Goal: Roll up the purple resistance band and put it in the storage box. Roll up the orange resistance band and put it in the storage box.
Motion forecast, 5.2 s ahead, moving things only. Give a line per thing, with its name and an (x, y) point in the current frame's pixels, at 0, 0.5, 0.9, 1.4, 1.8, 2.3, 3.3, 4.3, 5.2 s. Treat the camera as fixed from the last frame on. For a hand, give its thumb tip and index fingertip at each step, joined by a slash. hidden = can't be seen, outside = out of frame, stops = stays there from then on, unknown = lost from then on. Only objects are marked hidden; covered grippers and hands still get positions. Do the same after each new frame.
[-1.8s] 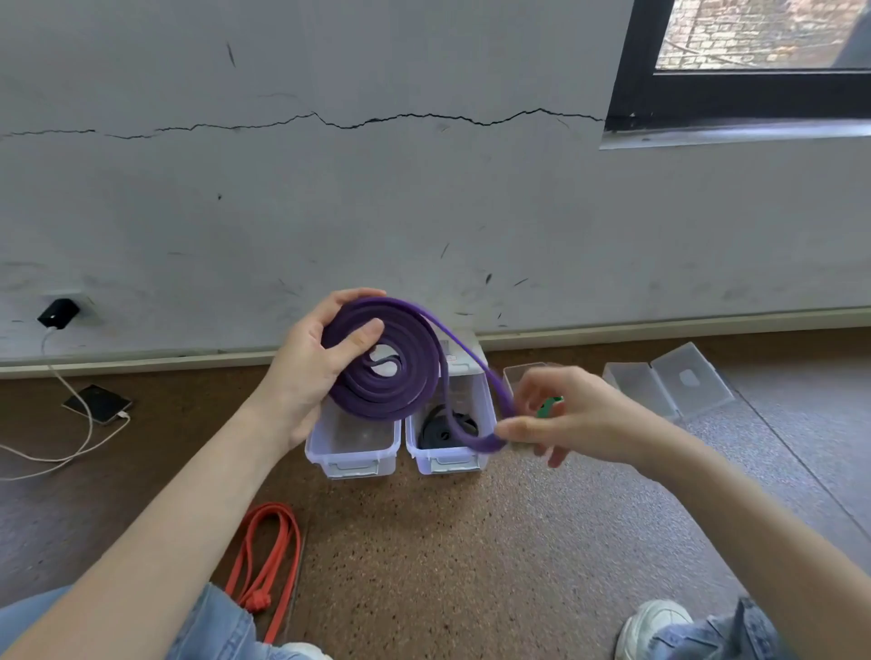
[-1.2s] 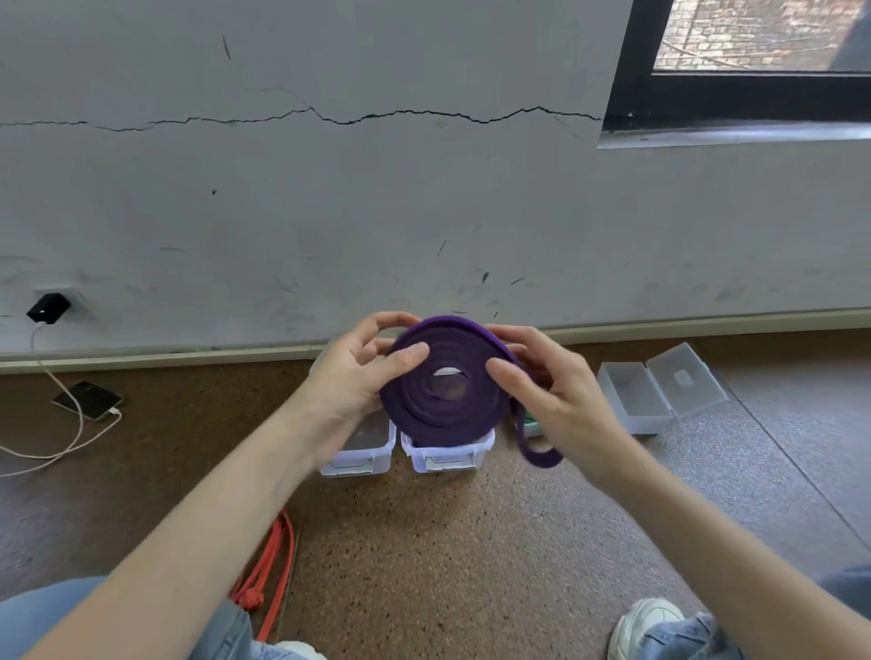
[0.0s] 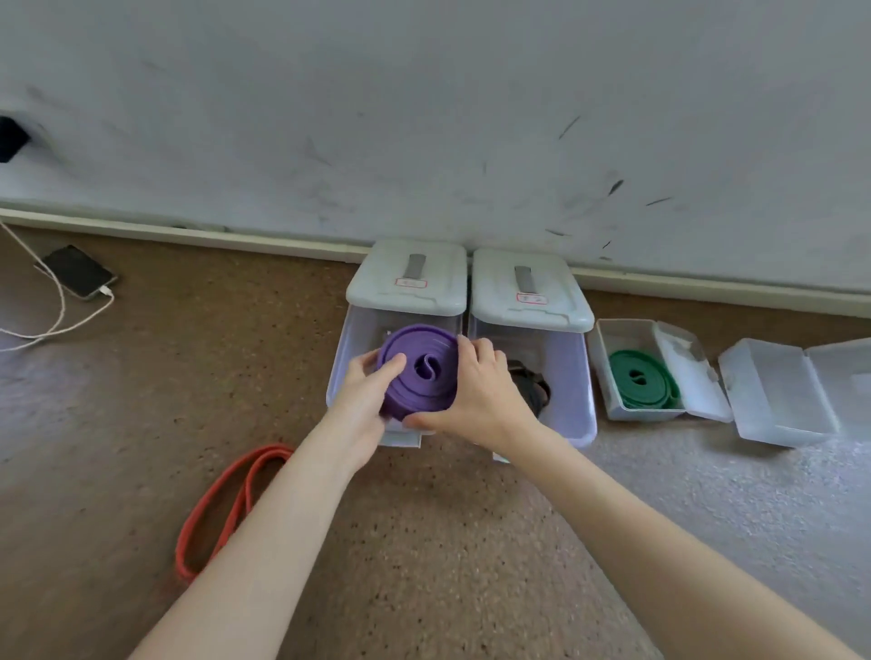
purple resistance band: (422, 369) (392, 372) (393, 384) stops
orange resistance band: (231, 506) (231, 506) (231, 506) (278, 537) (398, 621) outside outside outside hidden
left hand: (410, 354)/(396, 350) (338, 393)/(335, 353) (301, 436)/(266, 414) (310, 516)/(309, 502) (443, 523)/(451, 544) (785, 646)/(759, 565) outside outside/(824, 627) outside
right hand: (400, 419)/(449, 340) (383, 401)/(418, 344) (376, 393)/(391, 357) (307, 533)/(300, 537) (404, 553)/(410, 566) (806, 648)/(786, 615) outside outside unknown

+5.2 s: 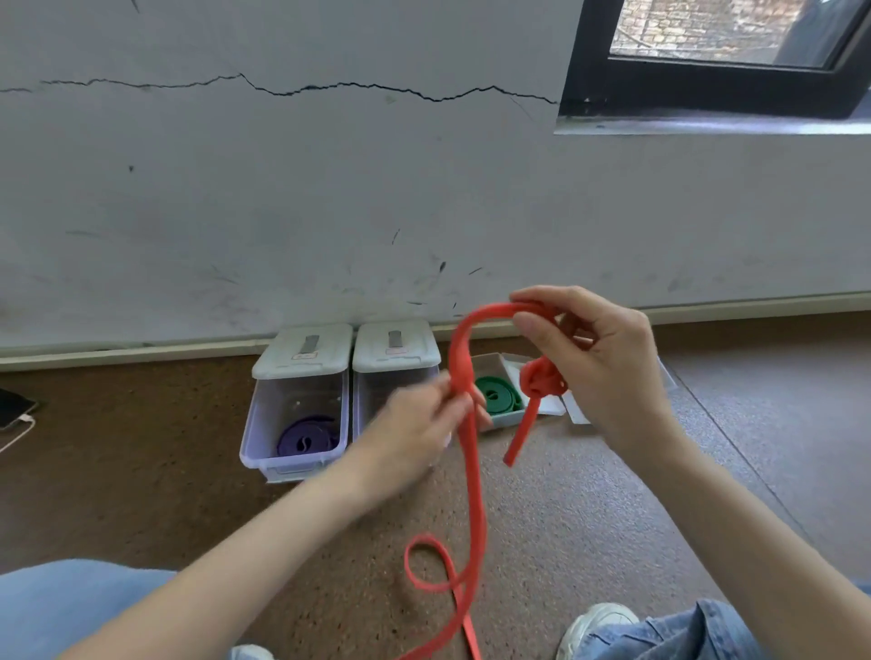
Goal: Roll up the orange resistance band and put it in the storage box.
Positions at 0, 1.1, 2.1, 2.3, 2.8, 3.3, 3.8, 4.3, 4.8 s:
orange resistance band: (470, 415) (480, 282) (463, 358) (463, 414) (451, 284) (507, 357) (521, 347) (442, 502) (523, 478)
left hand: (471, 394)/(487, 406) (488, 278)/(465, 290) (454, 351)/(431, 342) (462, 413)/(442, 401) (417, 280)/(419, 304) (469, 414)/(457, 435) (450, 414)/(435, 429) (450, 415)/(430, 433) (431, 412)/(434, 422)
right hand: (518, 320)/(512, 299) (513, 383)/(493, 318) (480, 457)/(460, 417) (455, 432)/(458, 446) (499, 377)/(488, 385) (532, 342)/(532, 331) (518, 345)/(509, 327) (481, 394)/(474, 367) (496, 382)/(498, 376)

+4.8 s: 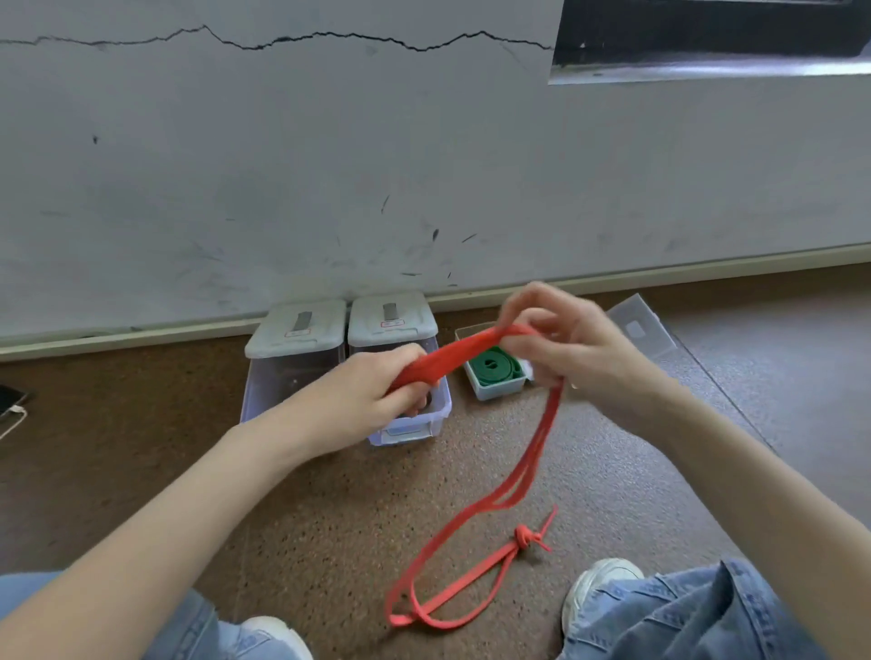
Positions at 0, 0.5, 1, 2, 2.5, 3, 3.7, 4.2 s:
orange resistance band: (531, 442) (574, 446) (473, 469) (461, 442) (479, 477) (502, 485) (487, 485) (470, 442)
left hand: (432, 380)/(435, 390) (405, 334)/(433, 349) (490, 408)/(491, 373) (449, 375)/(464, 383) (467, 417)/(465, 407) (466, 424)/(481, 422) (447, 399)/(460, 387) (437, 345)/(448, 339)
right hand: (500, 346)/(501, 339) (544, 325)/(542, 324) (473, 370)/(468, 362) (479, 384)/(522, 330) (470, 393)/(445, 385) (465, 400)/(462, 385) (457, 393)/(448, 372) (447, 391)/(473, 364)

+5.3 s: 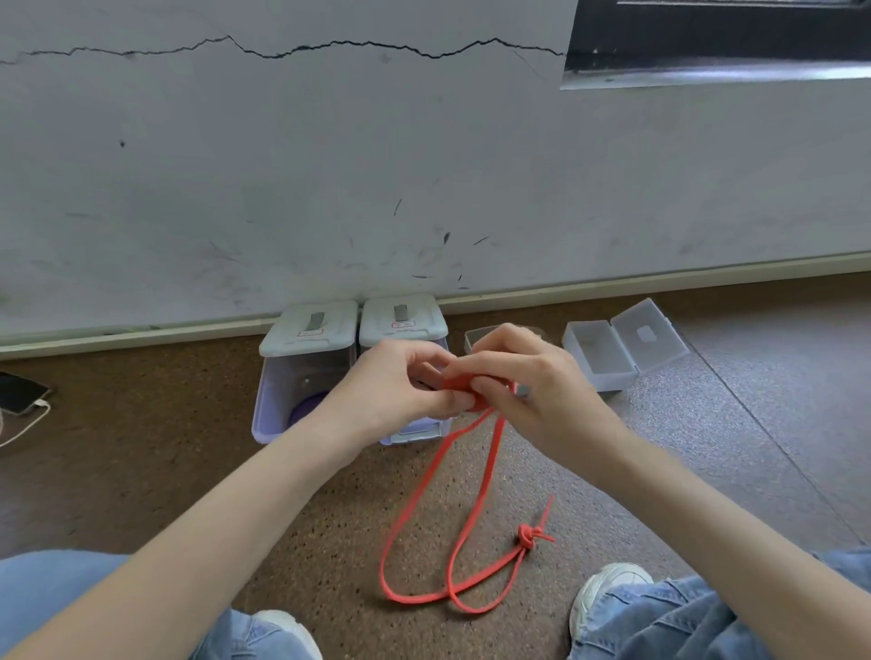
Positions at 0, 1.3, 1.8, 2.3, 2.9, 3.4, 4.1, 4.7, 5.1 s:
orange resistance band: (470, 408) (460, 346) (452, 352) (469, 384) (470, 396) (463, 396) (462, 367) (463, 422) (455, 351)
left hand: (481, 402)/(483, 382) (460, 339)/(456, 341) (463, 354)/(464, 338) (469, 387)/(480, 369) (466, 396)/(479, 386) (465, 399)/(477, 386) (462, 360)/(475, 346) (466, 409)/(477, 407) (439, 339)/(448, 327)
right hand: (474, 376)/(443, 370) (470, 366)/(490, 352) (471, 358)/(473, 324) (471, 373)/(452, 344) (480, 380)/(462, 363) (482, 375)/(458, 353) (478, 370)/(469, 325) (473, 399)/(459, 380) (490, 362)/(503, 343)

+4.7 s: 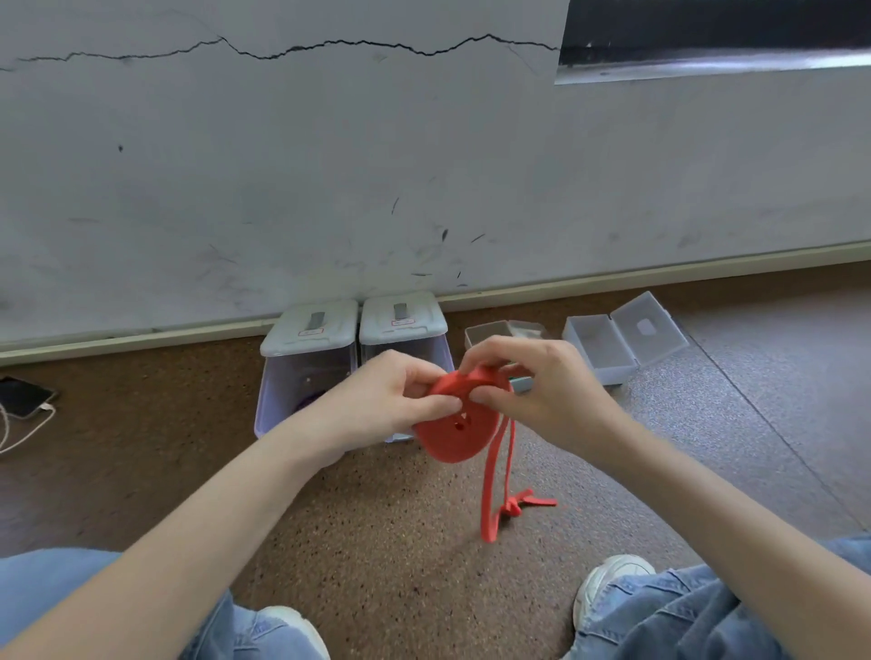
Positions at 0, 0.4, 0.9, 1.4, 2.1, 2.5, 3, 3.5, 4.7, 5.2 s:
orange resistance band: (460, 416) (450, 345) (451, 398) (449, 406) (448, 360) (427, 407) (401, 349) (415, 346) (449, 373) (462, 341)
left hand: (463, 403)/(474, 401) (434, 334)/(444, 322) (456, 364)/(473, 368) (462, 388)/(465, 387) (443, 316)/(455, 332) (462, 336)/(454, 366) (414, 270)/(421, 296) (412, 265)/(423, 298) (454, 292)/(455, 324) (464, 274)/(474, 292)
right hand: (470, 393)/(455, 374) (486, 356)/(498, 337) (482, 379)/(483, 353) (484, 386)/(482, 365) (483, 375)/(495, 354) (470, 390)/(479, 361) (471, 362)/(458, 361) (474, 351)/(478, 348) (484, 358)/(488, 340) (521, 327)/(495, 318)

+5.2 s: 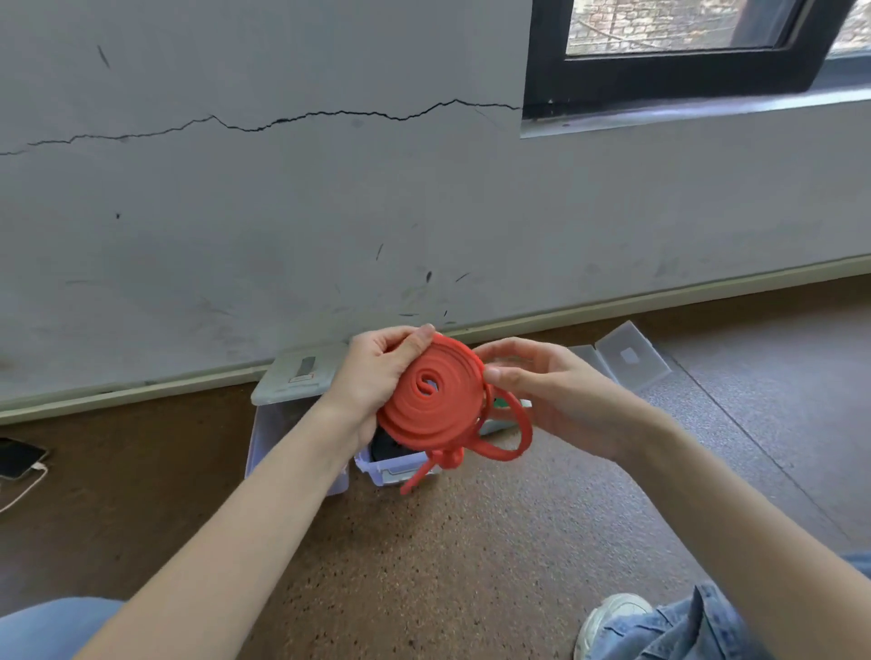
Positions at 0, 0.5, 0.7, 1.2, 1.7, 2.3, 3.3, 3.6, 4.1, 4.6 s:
orange resistance band: (431, 389) (533, 312) (562, 330) (475, 424) (484, 388) (551, 366) (602, 363) (612, 399) (605, 405) (604, 412)
small clear plastic box with hinged lid: (612, 362) (612, 362) (612, 362) (612, 362) (612, 362) (612, 362) (612, 362) (617, 388) (619, 392) (618, 400)
left hand: (432, 325)/(442, 342) (499, 254)/(514, 275) (535, 278)/(542, 296) (520, 383)/(515, 386) (514, 340)/(514, 348) (539, 324)/(539, 335) (567, 393)/(572, 383) (619, 420)/(616, 414) (590, 404)/(586, 402) (592, 402)/(597, 398)
right hand: (483, 376)/(462, 365) (581, 311)/(587, 324) (602, 324)/(616, 332) (571, 382)/(565, 380) (548, 386)/(536, 362) (586, 348)/(575, 337) (606, 360)/(612, 347) (615, 395)/(614, 377) (606, 402)/(613, 392) (609, 406)/(609, 394)

